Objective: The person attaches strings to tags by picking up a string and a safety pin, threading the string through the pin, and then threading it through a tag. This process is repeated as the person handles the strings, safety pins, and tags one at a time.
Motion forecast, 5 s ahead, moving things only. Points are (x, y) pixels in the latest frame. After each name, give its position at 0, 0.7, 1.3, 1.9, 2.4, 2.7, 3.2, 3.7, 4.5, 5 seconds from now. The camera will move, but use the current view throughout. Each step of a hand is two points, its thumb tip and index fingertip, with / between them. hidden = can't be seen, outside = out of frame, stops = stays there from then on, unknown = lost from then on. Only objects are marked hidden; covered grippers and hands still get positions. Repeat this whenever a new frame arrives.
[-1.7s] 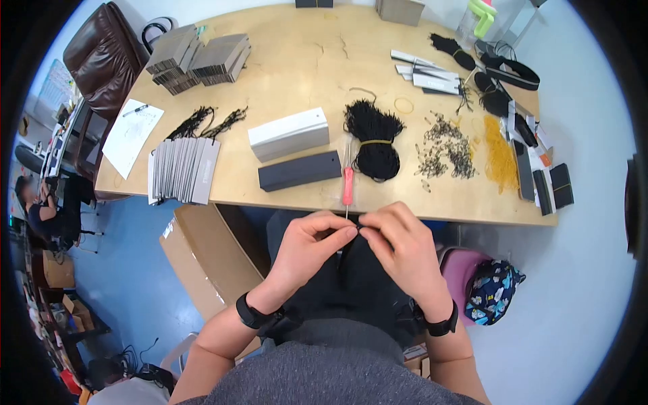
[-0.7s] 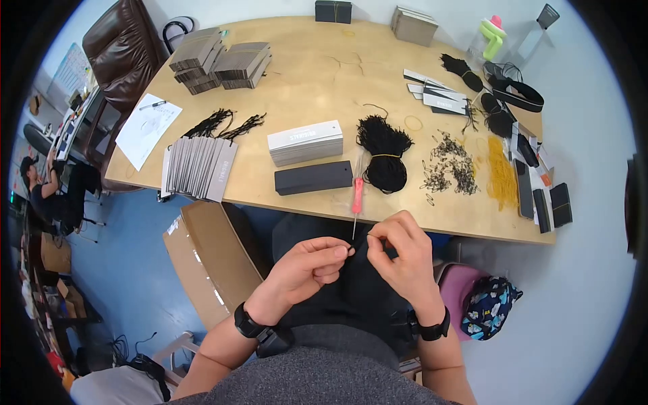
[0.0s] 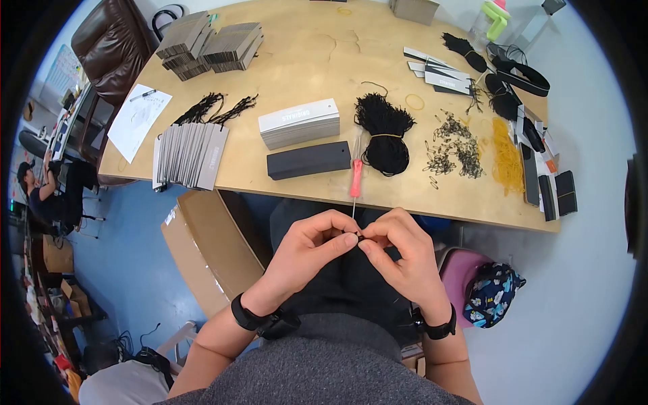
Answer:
grey paper tag: (298, 114) (298, 114) (298, 114) (298, 114) (298, 114) (298, 114) (298, 114) (305, 104) (325, 171) (334, 227)
black string: (359, 238) (355, 243) (356, 232) (358, 236) (372, 236) (408, 250) (369, 235) (380, 244) (370, 254) (367, 254)
left hand: (353, 238)/(356, 233) (353, 241)/(357, 243) (346, 233)/(347, 233) (350, 241)/(355, 234) (351, 240)/(358, 228) (330, 240)/(338, 225) (339, 207)/(351, 186) (313, 117)/(309, 97) (325, 184)/(329, 157) (339, 235)/(343, 215)
right hand: (364, 245)/(368, 235) (366, 248)/(366, 234) (367, 241)/(372, 230) (364, 239)/(372, 235) (381, 241)/(385, 241) (409, 244)/(411, 242) (371, 238)/(371, 239) (383, 245)/(383, 245) (374, 254)/(375, 253) (371, 255)/(371, 254)

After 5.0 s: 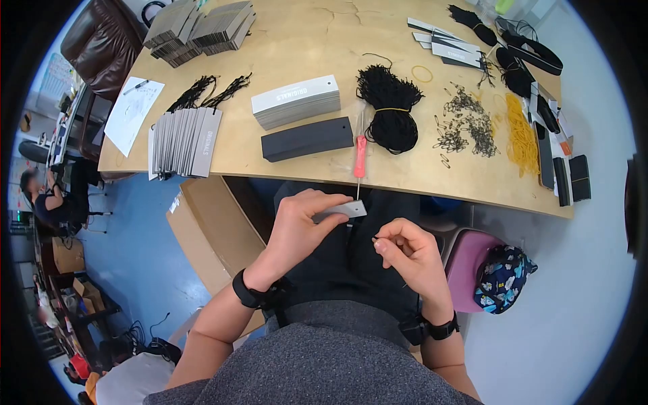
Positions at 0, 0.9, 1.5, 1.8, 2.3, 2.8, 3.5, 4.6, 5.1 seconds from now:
grey paper tag: (337, 211) (338, 226) (333, 232) (326, 229) (334, 229) (334, 234) (252, 174) (210, 144) (210, 144)
black string: (373, 241) (359, 230) (350, 235) (343, 235) (351, 240) (380, 222) hidden (233, 89) (233, 89)
black string: hidden hidden hidden hidden hidden hidden hidden (376, 159) (370, 198)
left hand: (342, 220)/(346, 197) (342, 232)/(349, 220) (334, 240)/(347, 229) (334, 238)/(344, 227) (343, 237)/(353, 223) (341, 239)/(355, 217) (246, 179)/(252, 135) (344, 202)/(361, 194) (366, 194)/(380, 195)
right hand: (377, 242)/(377, 240) (366, 233)/(364, 235) (367, 217)/(364, 224) (370, 234)/(371, 258) (351, 248)/(350, 231) (399, 220)/(404, 219) (389, 253)/(381, 233) (383, 173)/(389, 168) (343, 266)/(350, 252)

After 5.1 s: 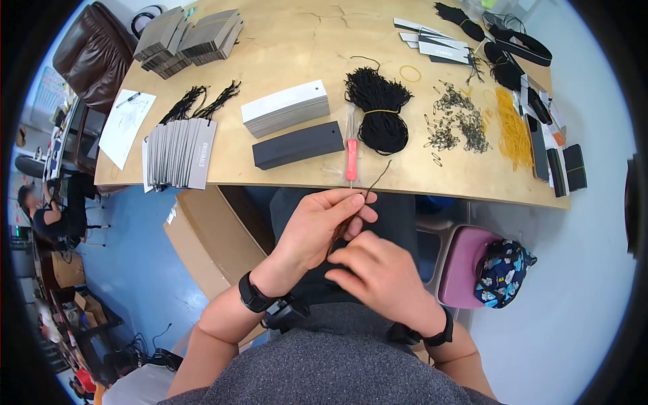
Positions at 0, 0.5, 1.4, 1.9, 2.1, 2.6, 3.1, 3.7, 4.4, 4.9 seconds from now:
black string: (362, 200) (361, 184) (351, 210) (351, 229) (355, 224) (360, 220) (359, 207) (357, 209) (357, 217) (356, 216)
left hand: (358, 197)/(372, 197) (338, 208)/(350, 208) (344, 213)/(356, 197) (348, 232)/(351, 223) (354, 224)/(363, 217) (356, 221)/(359, 216) (352, 206)/(357, 203) (348, 209)/(354, 205) (351, 216)/(354, 214) (350, 215)/(353, 214)
right hand: (339, 269)/(344, 255) (386, 182)/(388, 171) (362, 214)/(370, 204) (361, 228)/(367, 222) (367, 228)/(373, 221) (416, 189)/(423, 182) (425, 178)/(429, 179) (369, 204)/(359, 212) (366, 210)/(362, 222) (362, 220)/(364, 216)

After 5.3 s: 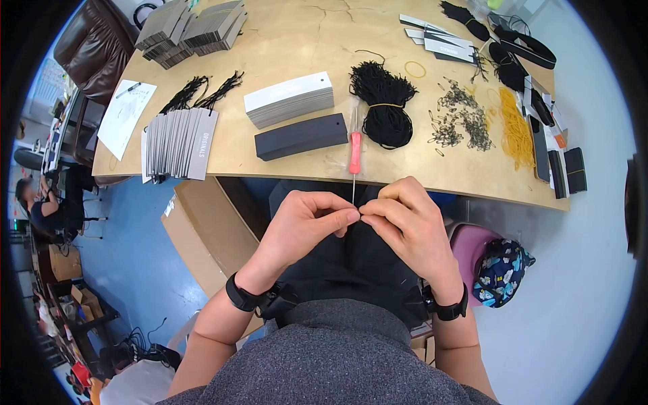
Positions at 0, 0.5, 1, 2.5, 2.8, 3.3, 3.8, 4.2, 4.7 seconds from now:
black string: (359, 216) (361, 206) (358, 214) (351, 219) (352, 225) (352, 215) (352, 215) (363, 214) (394, 222)
small safety pin: (359, 215) (350, 215) (346, 221) hidden hidden hidden hidden (350, 220) hidden
left hand: (354, 212)/(356, 214) (344, 212)/(349, 211) (339, 217)/(343, 214) (347, 220)/(352, 213) (347, 226)/(350, 223) (341, 221)/(342, 214) (344, 221)/(348, 215) (344, 220)/(354, 212) (340, 223)/(349, 201)
right hand: (371, 221)/(373, 205) (379, 205)/(385, 199) (378, 211)/(383, 206) (371, 221)/(367, 209) (363, 232)/(362, 216) (362, 220)/(364, 211) (361, 220)/(367, 214) (377, 219)/(383, 212) (400, 221)/(403, 191)

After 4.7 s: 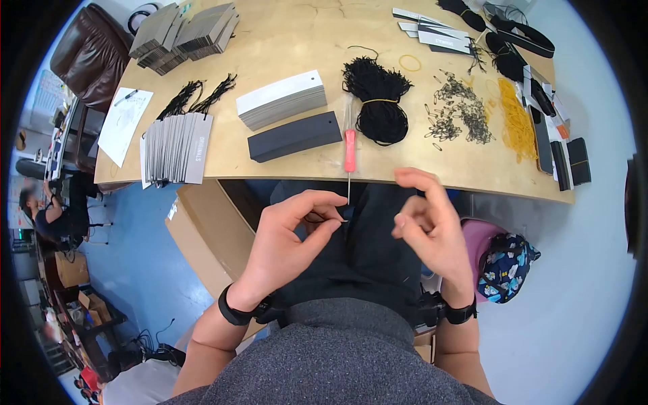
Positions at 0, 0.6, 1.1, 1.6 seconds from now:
grey paper tag: (279, 91) (283, 86) (300, 115) (303, 122)
black string: (390, 221) (359, 225) (361, 235) (358, 241)
left hand: (334, 223)/(342, 200) (293, 91)/(292, 71) (302, 120)/(299, 99) (310, 131)/(306, 113)
right hand: (396, 219)/(398, 188) (366, 223)/(368, 227) (366, 235)/(369, 236) (364, 243)/(367, 242)

